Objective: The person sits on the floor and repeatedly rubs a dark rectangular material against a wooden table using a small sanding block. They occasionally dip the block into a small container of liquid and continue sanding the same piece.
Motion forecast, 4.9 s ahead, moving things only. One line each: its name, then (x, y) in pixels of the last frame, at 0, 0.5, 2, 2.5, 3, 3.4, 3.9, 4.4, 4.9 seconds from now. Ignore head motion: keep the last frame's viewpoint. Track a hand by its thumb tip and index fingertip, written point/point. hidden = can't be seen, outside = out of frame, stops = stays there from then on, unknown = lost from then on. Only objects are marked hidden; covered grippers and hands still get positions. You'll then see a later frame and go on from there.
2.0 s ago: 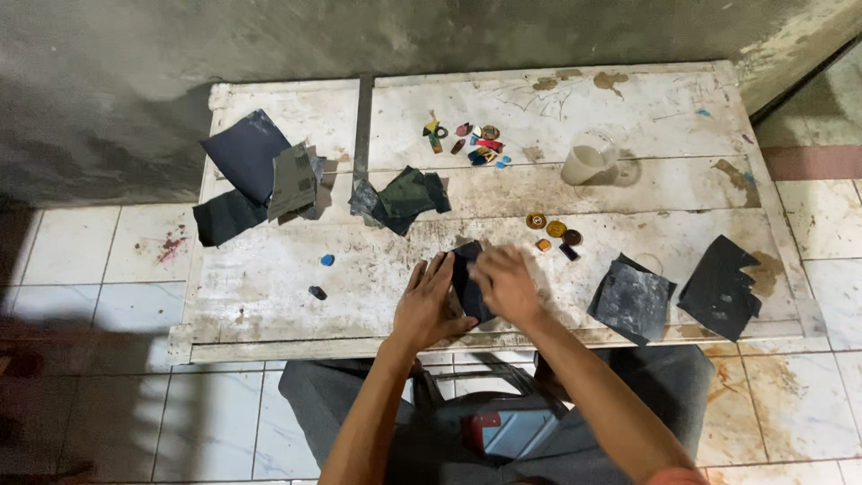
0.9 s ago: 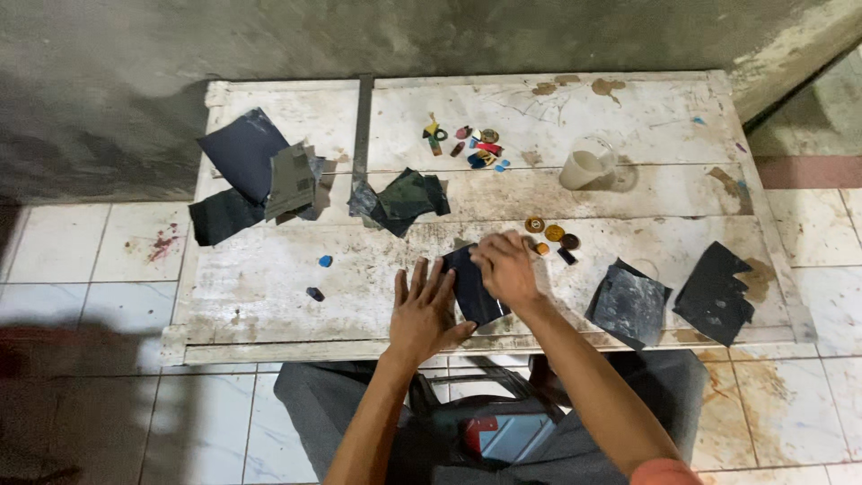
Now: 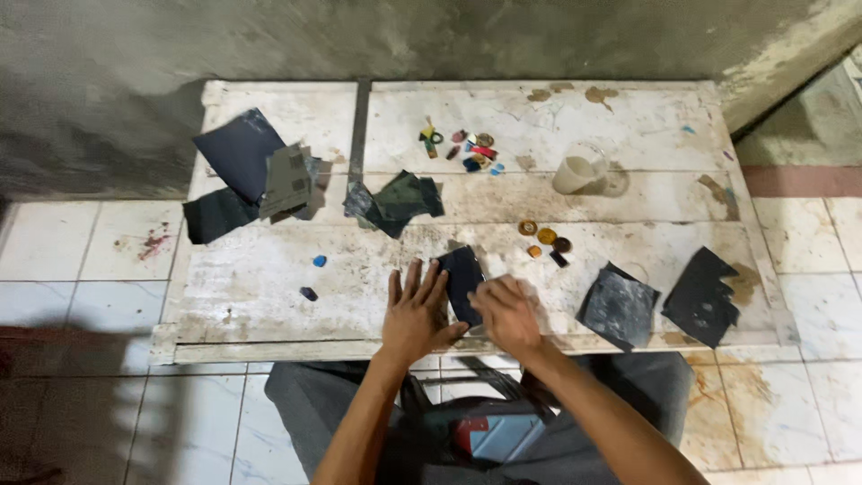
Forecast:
small dark green block: (475, 299) (540, 304) hidden (639, 115) (586, 175) (478, 299) (488, 299) (482, 294) (480, 295)
right hand: (477, 301)/(474, 302) (545, 311)/(529, 287) (586, 167)/(580, 173) (643, 125)/(633, 88) (580, 192)/(571, 166) (469, 300)/(471, 290) (477, 297)/(479, 293) (475, 290)/(476, 290) (474, 287)/(478, 293)

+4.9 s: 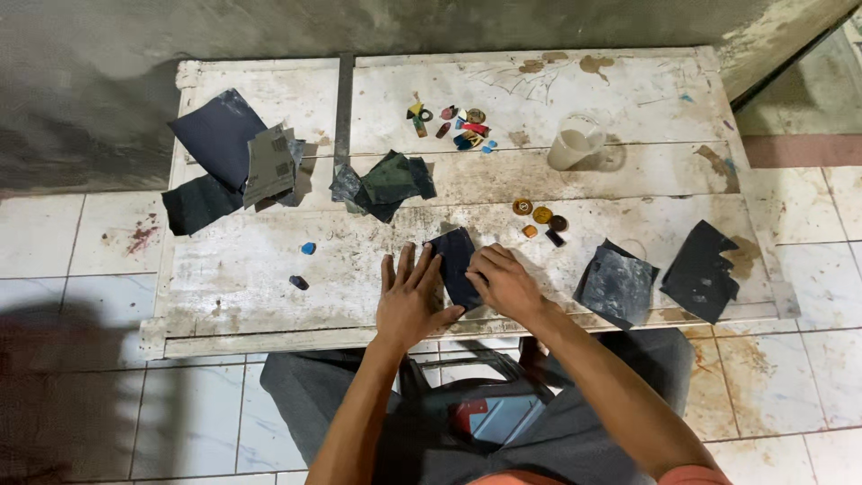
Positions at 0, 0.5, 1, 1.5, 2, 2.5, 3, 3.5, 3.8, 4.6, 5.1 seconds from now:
small dark green block: (475, 278) (476, 253) (484, 300) (486, 307) (481, 282) (474, 252) (476, 254) (481, 279) (482, 269) (492, 312) (482, 271)
right hand: (469, 270)/(473, 276) (464, 245)/(471, 252) (474, 290)/(482, 300) (473, 301)/(482, 308) (467, 274)/(475, 279) (460, 242)/(470, 248) (465, 247)/(471, 251) (467, 271)/(477, 278) (469, 259)/(479, 267) (478, 304)/(486, 310) (466, 260)/(474, 268)

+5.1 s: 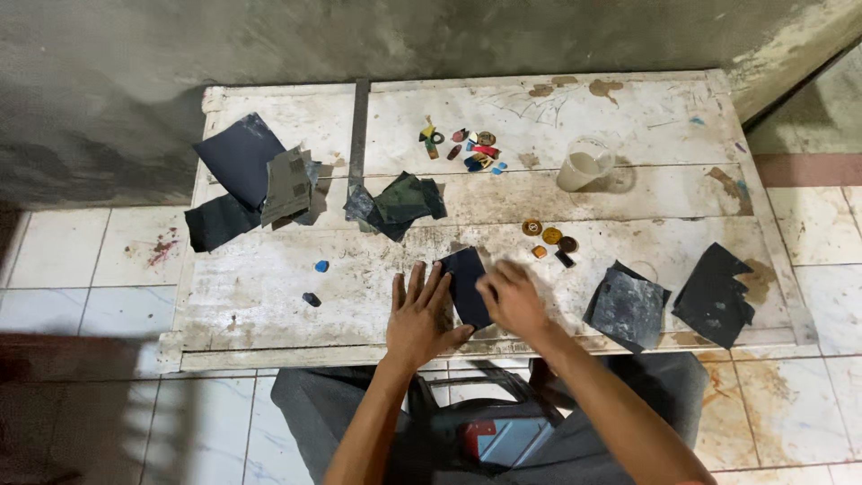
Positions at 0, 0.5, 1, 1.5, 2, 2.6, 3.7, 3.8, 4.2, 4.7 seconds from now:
small dark green block: (490, 291) (484, 268) (495, 323) (487, 295) (482, 285) (497, 347) (491, 308) (486, 280) (495, 329) (486, 283)
left hand: (473, 331)/(449, 275) (471, 330)/(448, 273) (471, 328)/(447, 274) (467, 326)/(446, 275) (444, 311)/(446, 276) (444, 311)/(446, 276) (464, 316)/(446, 274) stops
right hand: (474, 280)/(483, 288) (470, 259)/(477, 264) (481, 317)/(492, 323) (475, 285)/(482, 293) (469, 278)/(479, 282) (487, 345)/(496, 350) (478, 298)/(487, 303) (471, 272)/(479, 277) (479, 320)/(483, 324) (474, 276)/(479, 279)

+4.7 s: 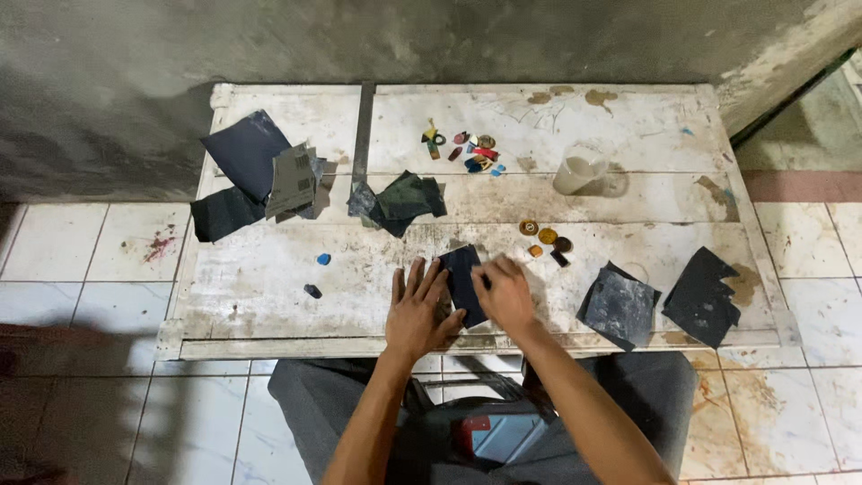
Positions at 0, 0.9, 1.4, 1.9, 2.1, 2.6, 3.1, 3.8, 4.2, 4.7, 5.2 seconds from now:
small dark green block: (485, 280) (489, 321) (480, 308) (476, 278) (493, 328) (480, 296) (481, 278) (483, 283) (485, 285) (496, 326) (484, 282)
left hand: (464, 313)/(447, 271) (469, 314)/(450, 268) (467, 314)/(455, 271) (466, 315)/(453, 272) (468, 312)/(455, 270) (467, 315)/(453, 273) (469, 313)/(455, 270) (470, 317)/(455, 275) (468, 314)/(454, 277) (487, 357)/(470, 310) (485, 378)/(475, 324)
right hand: (473, 273)/(478, 276) (478, 312)/(479, 313) (477, 301)/(477, 303) (474, 271)/(473, 275) (485, 318)/(485, 318) (476, 290)/(476, 291) (476, 268)/(475, 272) (473, 274)/(474, 275) (474, 274)/(476, 278) (487, 316)/(485, 313) (476, 276)/(475, 273)

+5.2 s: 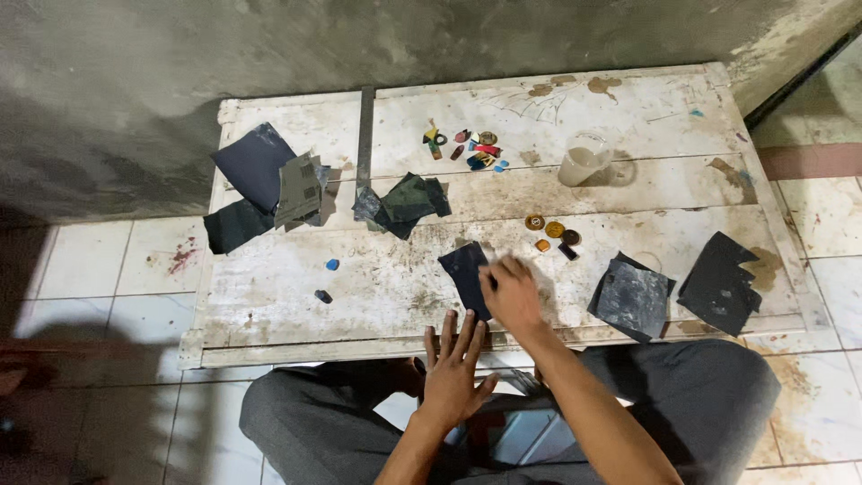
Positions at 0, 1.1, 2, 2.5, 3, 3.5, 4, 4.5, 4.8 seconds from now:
small dark green block: (492, 280) (494, 282) (500, 290) (485, 262) (493, 284) (507, 316) (500, 297) (487, 265) (505, 311)
right hand: (483, 275)/(482, 272) (488, 275)/(487, 274) (495, 283)/(492, 282) (479, 255)/(478, 257) (487, 275)/(485, 276) (498, 307)/(498, 308) (492, 290)/(489, 287) (482, 261)/(479, 258) (496, 303)/(494, 305)

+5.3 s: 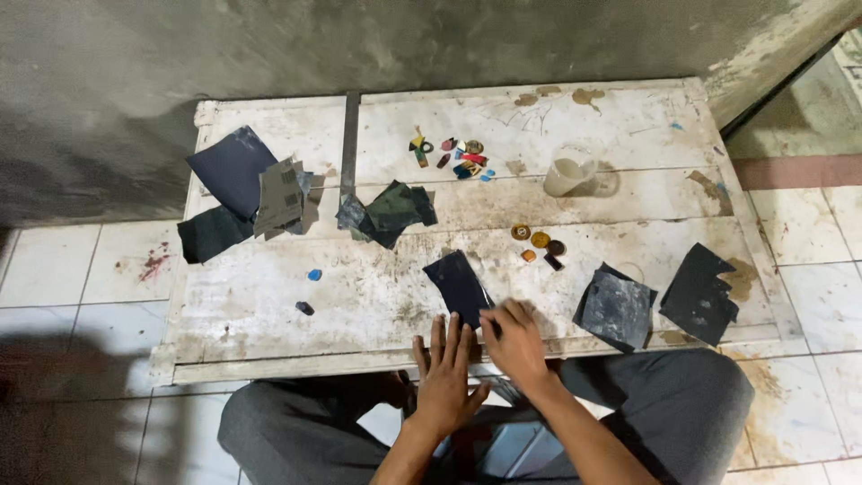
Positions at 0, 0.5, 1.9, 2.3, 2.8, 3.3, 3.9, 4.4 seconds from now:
small dark green block: (494, 327) (483, 289) (488, 327) (464, 266) (483, 307) (491, 331) (479, 300) (495, 297)
right hand: (484, 319)/(483, 317) (475, 284)/(474, 282) (480, 317)/(480, 320) (458, 259)/(458, 258) (475, 297)/(474, 298) (481, 320)/(479, 319) (472, 292)/(470, 291) (501, 311)/(492, 273)

